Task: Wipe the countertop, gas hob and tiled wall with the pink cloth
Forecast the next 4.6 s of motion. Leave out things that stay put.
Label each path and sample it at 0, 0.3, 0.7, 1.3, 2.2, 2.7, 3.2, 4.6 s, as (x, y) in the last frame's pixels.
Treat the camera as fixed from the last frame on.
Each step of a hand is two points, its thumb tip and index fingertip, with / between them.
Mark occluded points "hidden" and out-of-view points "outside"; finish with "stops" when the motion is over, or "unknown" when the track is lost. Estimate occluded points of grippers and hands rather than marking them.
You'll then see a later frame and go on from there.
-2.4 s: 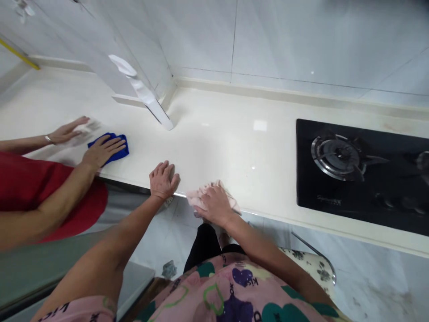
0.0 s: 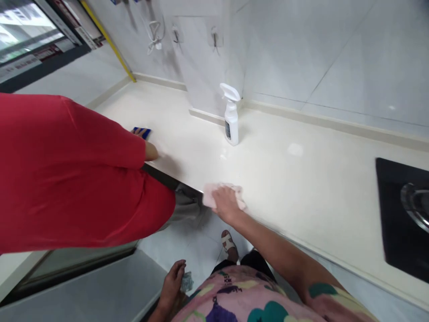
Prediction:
pink cloth: (224, 196) (206, 189) (266, 218) (334, 241) (244, 180) (242, 185) (236, 184) (288, 194)
left hand: (186, 265)/(186, 264) (198, 254)/(197, 253) (216, 237)/(214, 233) (229, 226)/(227, 222) (244, 188)/(249, 180) (246, 190)/(246, 177) (253, 185)/(251, 172) (290, 183)/(289, 186)
right hand: (214, 208)/(213, 195) (201, 202)/(201, 186) (266, 236)/(266, 217) (366, 239)/(363, 230) (237, 213)/(238, 192) (306, 224)/(300, 215) (343, 202)/(341, 193) (348, 201)/(349, 193)

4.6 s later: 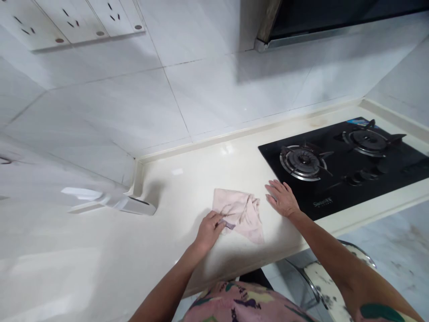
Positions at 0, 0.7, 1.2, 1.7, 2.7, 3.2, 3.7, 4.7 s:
pink cloth: (238, 213) (235, 218) (238, 220) (225, 219) (219, 219) hidden hidden (246, 200)
left hand: (224, 222)/(227, 222) (208, 218)/(214, 217) (222, 228)/(216, 214) (180, 231)/(177, 233) (155, 245)/(150, 235) (169, 238)/(164, 225) stops

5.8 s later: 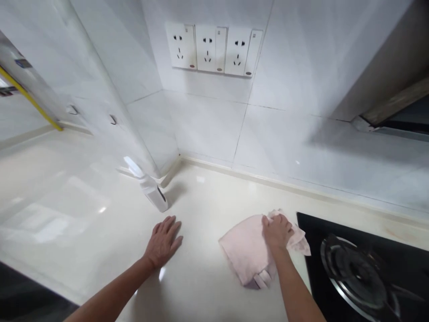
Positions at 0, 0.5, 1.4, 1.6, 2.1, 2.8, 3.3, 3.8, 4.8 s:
pink cloth: (260, 248) (269, 227) (243, 221) (212, 227) (245, 232) (229, 212) (217, 219) (274, 214) (273, 217)
right hand: (266, 218)/(272, 219) (276, 200)/(287, 195) (254, 200)/(255, 195) (207, 204)/(208, 196) (253, 207)/(256, 201) (221, 188)/(230, 181) (212, 203)/(211, 195) (290, 193)/(290, 191) (279, 198)/(284, 195)

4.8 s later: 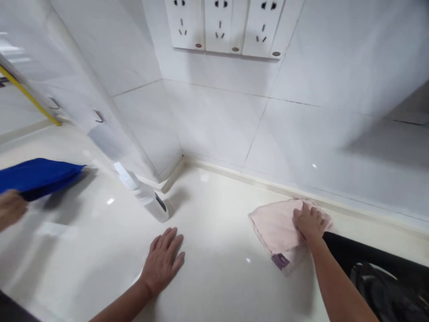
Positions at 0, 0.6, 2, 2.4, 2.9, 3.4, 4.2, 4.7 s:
pink cloth: (287, 230) (229, 209) (287, 231) (215, 204) (196, 205) (194, 208) (289, 226) (236, 241)
right hand: (294, 208)/(301, 205) (212, 191)/(210, 187) (279, 206)/(285, 202) (200, 186)/(201, 178) (176, 205)/(172, 199) (172, 196)/(173, 186) (281, 200)/(294, 201) (215, 225)/(214, 212)

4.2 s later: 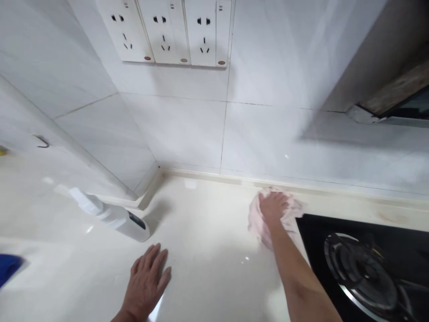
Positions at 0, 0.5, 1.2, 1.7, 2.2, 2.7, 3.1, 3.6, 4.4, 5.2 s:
pink cloth: (271, 216) (223, 243) (278, 277) (292, 261) (295, 243) (304, 316) outside outside outside outside
left hand: (165, 267)/(166, 251) (164, 265)/(165, 249) (166, 263)/(166, 247) (165, 262)/(165, 247) (170, 261)/(167, 246) (173, 263)/(171, 245) (187, 300)/(188, 273) outside outside outside
right hand: (261, 193)/(272, 192) (201, 232)/(199, 218) (272, 252)/(268, 240) (301, 231)/(310, 222) (287, 225)/(293, 214) (312, 321)/(319, 298) outside/(256, 312) outside outside outside

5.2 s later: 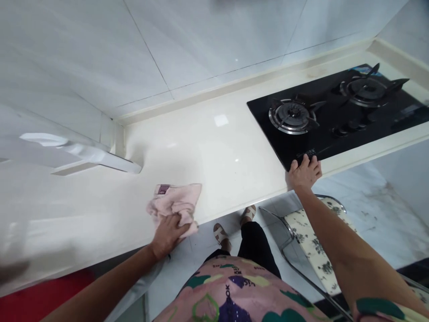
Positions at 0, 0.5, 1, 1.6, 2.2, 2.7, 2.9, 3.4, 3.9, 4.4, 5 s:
pink cloth: (174, 207) (237, 183) (199, 196) (234, 177) (214, 190) (198, 195) (233, 183) (246, 181) (136, 220) (179, 199) (223, 182)
left hand: (186, 233)/(189, 226) (264, 204)/(268, 196) (197, 230)/(201, 217) (256, 210)/(262, 191) (206, 227)/(213, 212) (213, 226)/(219, 209) (251, 213)/(259, 195) (245, 215)/(257, 202) (140, 250)/(142, 233) (207, 228)/(210, 210) (240, 203)/(239, 185)

